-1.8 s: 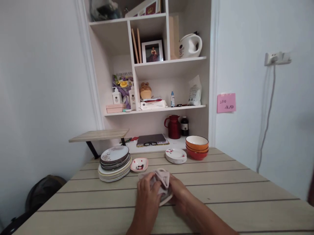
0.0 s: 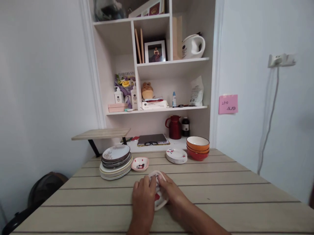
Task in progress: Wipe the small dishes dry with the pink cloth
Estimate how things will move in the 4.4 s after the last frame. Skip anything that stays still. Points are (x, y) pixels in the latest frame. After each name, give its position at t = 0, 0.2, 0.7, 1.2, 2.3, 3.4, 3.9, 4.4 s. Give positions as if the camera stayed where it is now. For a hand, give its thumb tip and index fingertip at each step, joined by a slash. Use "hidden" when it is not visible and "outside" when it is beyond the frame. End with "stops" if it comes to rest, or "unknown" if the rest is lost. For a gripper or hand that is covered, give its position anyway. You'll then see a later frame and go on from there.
left hand: (150, 185)/(154, 178) (153, 189)/(159, 184) (150, 186)/(154, 177) (154, 188)/(160, 182) (148, 189)/(152, 182) (154, 190)/(160, 183) (156, 192)/(162, 187) (146, 189)/(152, 180)
right hand: (158, 175)/(154, 177) (162, 171)/(160, 173) (158, 175)/(156, 175) (159, 177)/(155, 176) (158, 175)/(156, 174) (159, 177)/(157, 179) stops

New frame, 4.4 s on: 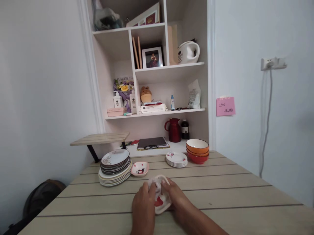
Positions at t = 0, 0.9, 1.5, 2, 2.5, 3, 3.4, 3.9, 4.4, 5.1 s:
small white square dish with red design: (160, 194) (158, 195) (159, 196) (160, 197) (159, 196) (159, 196) (167, 195) (166, 188) (168, 191) (159, 188)
pale pink cloth: (156, 188) (160, 193) (161, 198) (156, 191) (158, 190) (160, 195) (155, 188) (146, 182) (159, 190) (161, 192)
left hand: (146, 195)/(152, 185) (157, 200)/(164, 196) (153, 199)/(160, 194) (148, 197)/(153, 186) (154, 198)/(160, 190) (157, 203)/(165, 202) (149, 196)/(156, 187) (142, 187)/(141, 177) (164, 202)/(165, 189) (162, 200)/(164, 194)
right hand: (159, 180)/(157, 183) (159, 182)/(158, 186) (158, 182)/(158, 185) (157, 181)/(156, 184) (157, 182)/(157, 186) (158, 182)/(157, 184) (162, 180)/(162, 181) (167, 172)/(163, 176) (166, 173)/(164, 178) (167, 177)/(159, 174)

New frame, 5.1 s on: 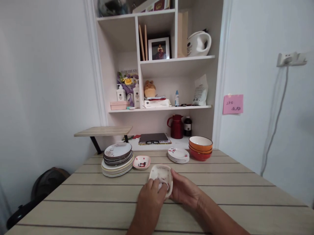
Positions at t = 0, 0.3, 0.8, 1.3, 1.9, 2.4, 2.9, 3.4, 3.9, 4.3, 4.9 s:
small white square dish with red design: (161, 181) (162, 182) (168, 183) (165, 192) (165, 191) (164, 187) (166, 184) (164, 186) (165, 189) (164, 188) (161, 186)
pale pink cloth: (162, 185) (162, 186) (170, 190) (159, 180) (160, 182) (164, 189) (160, 180) (152, 179) (160, 185) (162, 186) (152, 177)
left hand: (162, 192)/(165, 187) (166, 195)/(170, 187) (168, 199)/(173, 192) (158, 186)/(163, 180) (163, 187)/(167, 182) (163, 197)/(169, 196) (157, 191)/(162, 189) (150, 184)/(155, 177) (161, 192)/(169, 185) (161, 195)/(169, 181) (148, 185)/(153, 178)
right hand: (170, 170)/(161, 167) (164, 171)/(161, 166) (169, 167)/(164, 170) (163, 172)/(160, 178) (162, 174)/(159, 176) (164, 172)/(159, 173) (164, 169)/(161, 170) (163, 171)/(160, 172) (162, 174)/(157, 176) (163, 172)/(159, 174) (161, 171)/(160, 175)

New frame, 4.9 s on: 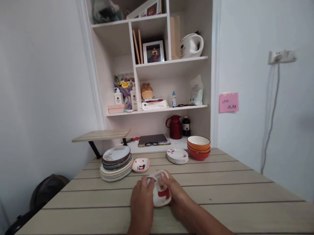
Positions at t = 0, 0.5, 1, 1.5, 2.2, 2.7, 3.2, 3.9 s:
pale pink cloth: (152, 180) (156, 182) (158, 186) (155, 183) (155, 183) (154, 181) (159, 185) (158, 186)
left hand: (147, 189)/(153, 181) (156, 190)/(162, 184) (157, 194)/(164, 194) (153, 193)/(162, 187) (154, 191)/(161, 185) (152, 189)/(158, 182) (158, 190)/(164, 184) (157, 188)/(162, 185)

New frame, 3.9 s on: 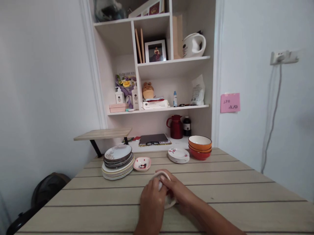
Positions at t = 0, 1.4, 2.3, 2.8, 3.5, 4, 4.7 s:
left hand: (159, 187)/(164, 184) (166, 194)/(170, 191) (161, 189)/(166, 186) (157, 197)/(167, 190) (155, 191)/(160, 179) (158, 193)/(166, 184) (158, 194)/(167, 186)

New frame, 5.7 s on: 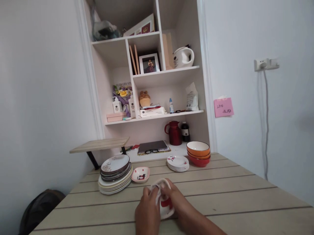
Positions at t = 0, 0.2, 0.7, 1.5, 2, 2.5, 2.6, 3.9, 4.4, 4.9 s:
pale pink cloth: (156, 193) (158, 194) (156, 196) (157, 196) (164, 209) (158, 195) (159, 197) (156, 198) (163, 203) (156, 195)
left hand: (154, 202)/(159, 190) (155, 206)/(163, 194) (154, 202)/(157, 191) (155, 202)/(157, 190) (163, 215)/(170, 207) (154, 206)/(159, 192) (155, 208)/(161, 195) (155, 202)/(157, 193) (161, 210)/(168, 207) (153, 204)/(159, 194)

